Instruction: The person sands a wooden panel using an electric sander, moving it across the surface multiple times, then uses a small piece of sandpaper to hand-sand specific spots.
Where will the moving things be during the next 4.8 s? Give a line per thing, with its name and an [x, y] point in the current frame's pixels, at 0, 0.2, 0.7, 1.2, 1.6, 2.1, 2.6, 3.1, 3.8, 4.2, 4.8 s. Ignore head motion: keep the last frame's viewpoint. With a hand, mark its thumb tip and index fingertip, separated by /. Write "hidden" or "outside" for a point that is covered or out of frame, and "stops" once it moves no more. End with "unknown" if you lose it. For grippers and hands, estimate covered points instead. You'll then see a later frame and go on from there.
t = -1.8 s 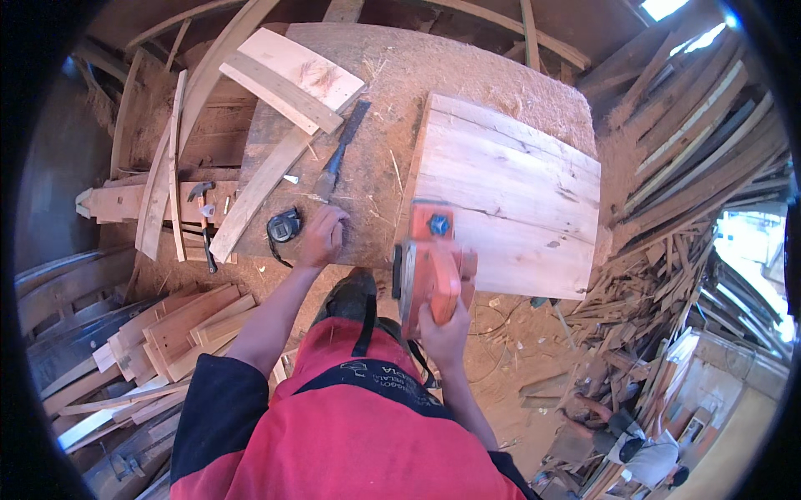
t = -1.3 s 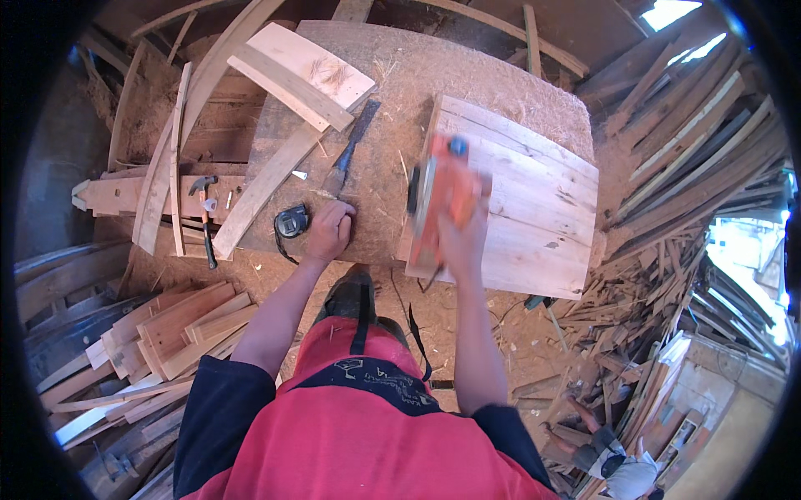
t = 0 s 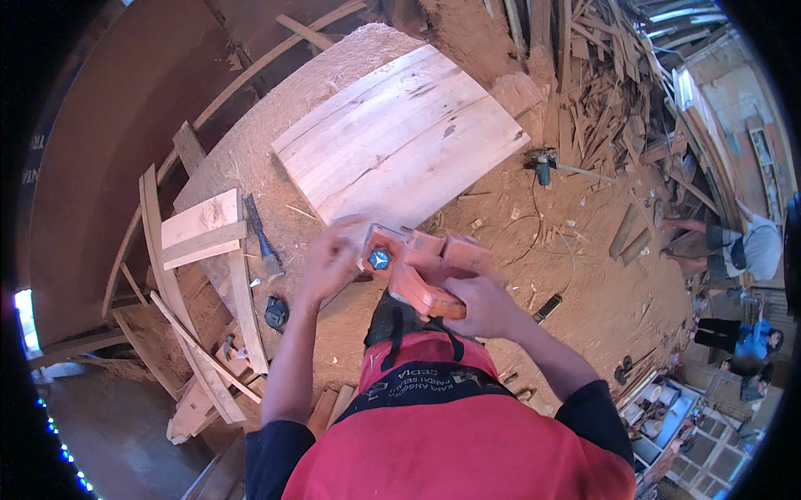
orange electric planer (sander): [423, 269] [433, 246] [425, 175] [472, 147] [517, 143] [543, 165] [498, 104] [440, 56] [517, 132] [490, 118] [407, 48]
left hand: [348, 250]/[354, 229] [392, 249]/[404, 239] [379, 88]/[382, 83] [438, 159]/[425, 163] [355, 134]/[337, 127] [364, 169]/[334, 161] [367, 168]/[337, 159] stops
right hand: [442, 320]/[448, 299] [443, 299]/[445, 279] [445, 221]/[444, 202] [488, 195]/[484, 178] [538, 166]/[533, 152] [563, 188]/[560, 178] [515, 120]/[511, 110] [447, 60]/[451, 58] [538, 156]/[532, 116] [509, 140]/[505, 132] [403, 50]/[407, 48]

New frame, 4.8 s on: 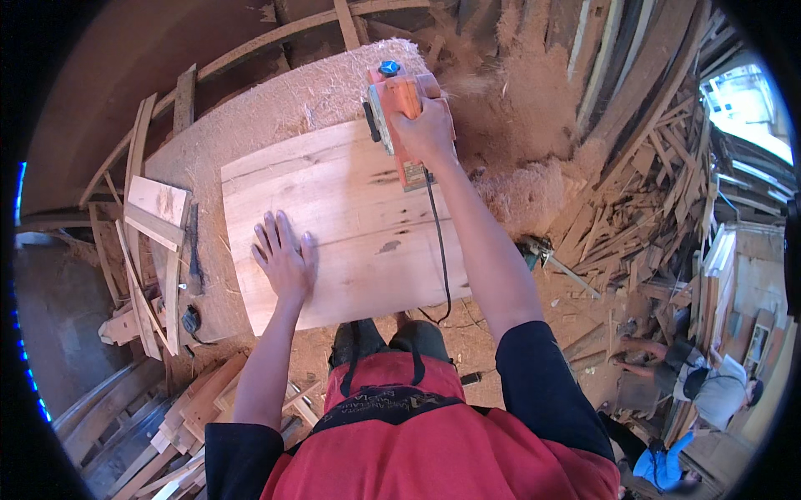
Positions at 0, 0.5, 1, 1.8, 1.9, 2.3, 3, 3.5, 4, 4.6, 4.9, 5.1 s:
orange electric planer (sander): [403, 115] [446, 319] [388, 167] [421, 335] [412, 307] [372, 195] [400, 321] [364, 236] [329, 153] [363, 278] [318, 187] [306, 132]
left hand: [306, 237]/[279, 213] [306, 238]/[278, 215] [307, 241]/[279, 219] [265, 234]/[247, 215] [260, 232]/[240, 216] [262, 234]/[241, 219] [265, 232]/[244, 217] [266, 233]/[245, 218] [267, 229]/[249, 213] [256, 231]/[242, 215] [254, 236]/[241, 220] [259, 232]/[247, 215]
right hand: [393, 118]/[406, 113] [444, 362]/[448, 347] [382, 181]/[394, 171] [419, 376]/[428, 363] [407, 350]/[417, 337] [364, 219]/[375, 207] [406, 358]/[413, 339] [367, 262]/[371, 253] [333, 156]/[339, 142] [368, 313]/[374, 301] [322, 193]/[326, 193] [307, 129]/[315, 129]

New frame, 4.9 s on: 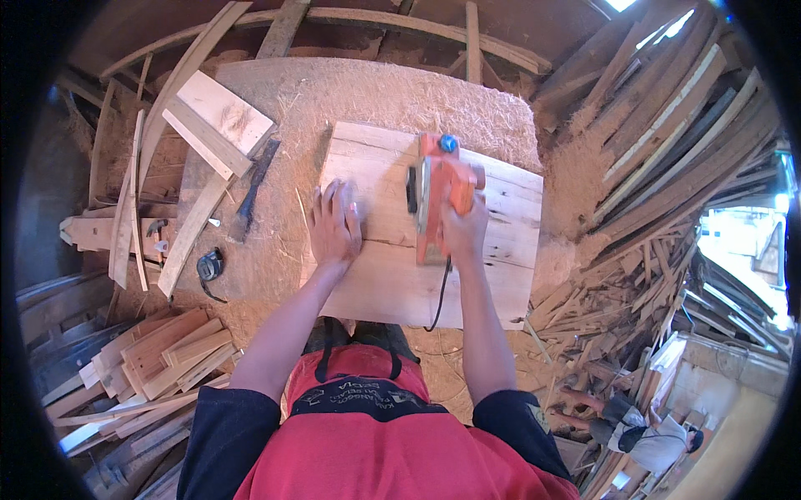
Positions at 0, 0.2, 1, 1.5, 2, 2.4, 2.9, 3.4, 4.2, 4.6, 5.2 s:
orange electric planer (sander): [444, 194] [448, 139] [419, 266] [420, 163] [397, 318] [401, 155] [377, 311] [372, 201] [357, 331] [356, 222] [338, 264]
left hand: [352, 205]/[342, 181] [361, 204]/[352, 180] [319, 205]/[320, 192] [316, 200]/[320, 188] [312, 203]/[320, 191] [310, 203]/[318, 191] [307, 202]/[318, 189] [298, 204]/[314, 191] [270, 241]/[275, 229] [273, 253]/[277, 240] [268, 251]/[273, 236]
right hand: [445, 200]/[448, 202] [453, 138]/[456, 141] [418, 294]/[422, 285] [418, 166]/[423, 161] [389, 354]/[397, 346] [400, 151]/[405, 152] [371, 342]/[380, 328] [359, 212]/[370, 203] [347, 367]/[355, 352] [353, 237]/[361, 226] [334, 286]/[344, 272]

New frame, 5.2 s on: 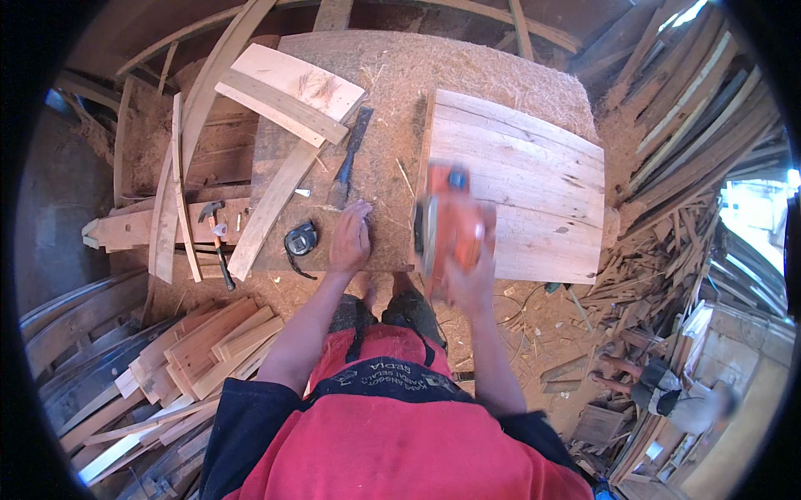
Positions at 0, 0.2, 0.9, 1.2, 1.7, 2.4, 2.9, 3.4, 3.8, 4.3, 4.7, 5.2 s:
orange electric planer (sander): [454, 227] [441, 296] [449, 132] [460, 87] [411, 286] [464, 310] [593, 315] [566, 347] [522, 357] [529, 351] [542, 343] [535, 340]
pale knotty wooden panel: [518, 187] [518, 187] [518, 187] [518, 187] [518, 187] [518, 187] [518, 187] [523, 195] [539, 211] [562, 166] [566, 171] [509, 208]
left hand: [363, 223]/[368, 207] [361, 224]/[368, 209] [419, 270]/[409, 258] [424, 268]/[413, 255] [362, 304]/[374, 282] [414, 338]/[425, 315] [490, 266]/[493, 246] [511, 272]/[540, 251] [519, 275]/[552, 259] [596, 167]/[626, 160] [591, 180]/[623, 173] [508, 242]/[483, 208]
right hand: [452, 249]/[460, 235] [433, 327]/[441, 317] [447, 134]/[452, 136] [459, 91]/[467, 93] [409, 329]/[410, 313] [455, 349]/[454, 340] [597, 343]/[599, 324] [582, 343]/[576, 336] [533, 348]/[533, 348] [536, 345]/[534, 344] [544, 341]/[543, 337] [540, 338]/[537, 340]

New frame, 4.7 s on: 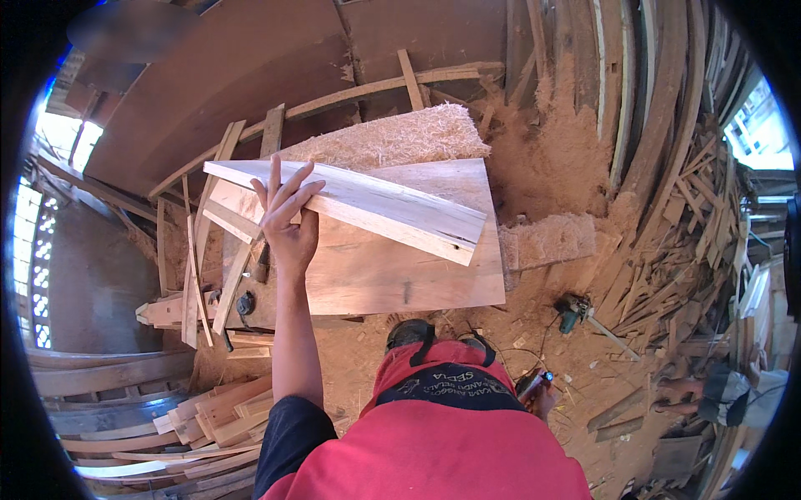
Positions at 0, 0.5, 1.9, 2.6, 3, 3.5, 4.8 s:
orange electric planer (sander): [536, 389] [526, 387] [515, 409] [549, 347] [496, 322] [502, 342] [462, 213]
pale knotty wooden panel: [357, 203] [356, 254] [406, 237] [403, 232] stops
left hand: [302, 205]/[322, 182] [288, 275]/[287, 258] [486, 242]/[480, 229] [530, 359]/[552, 339] [497, 340]/[519, 328] [395, 229]/[384, 209] [383, 232]/[369, 210]
right hand: [537, 386]/[537, 382] [531, 384]/[528, 386] [524, 407]/[519, 411] [557, 361]/[551, 351] [509, 332]/[509, 324] [504, 375]/[513, 360] [464, 230]/[478, 208]

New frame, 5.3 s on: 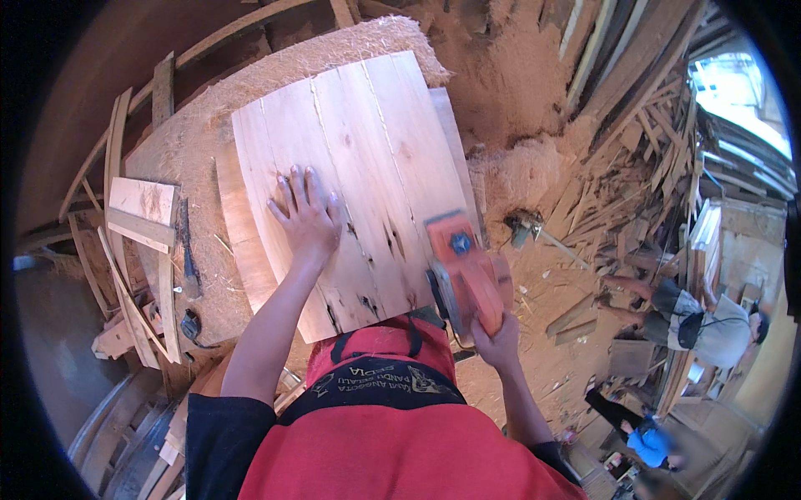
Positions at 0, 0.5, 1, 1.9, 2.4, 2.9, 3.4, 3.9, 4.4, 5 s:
orange electric planer (sander): [471, 280] [401, 59] [477, 273] [405, 64] [477, 274] [461, 225] [403, 83] [450, 253] [421, 194] [430, 178]
right hand: [473, 320]/[478, 307] [398, 56]/[408, 52] [483, 312]/[490, 296] [403, 61]/[412, 52] [482, 307]/[491, 288] [468, 264]/[472, 251] [403, 80]/[413, 75] [463, 288]/[484, 240] [432, 226]/[436, 209] [440, 205]/[452, 168]

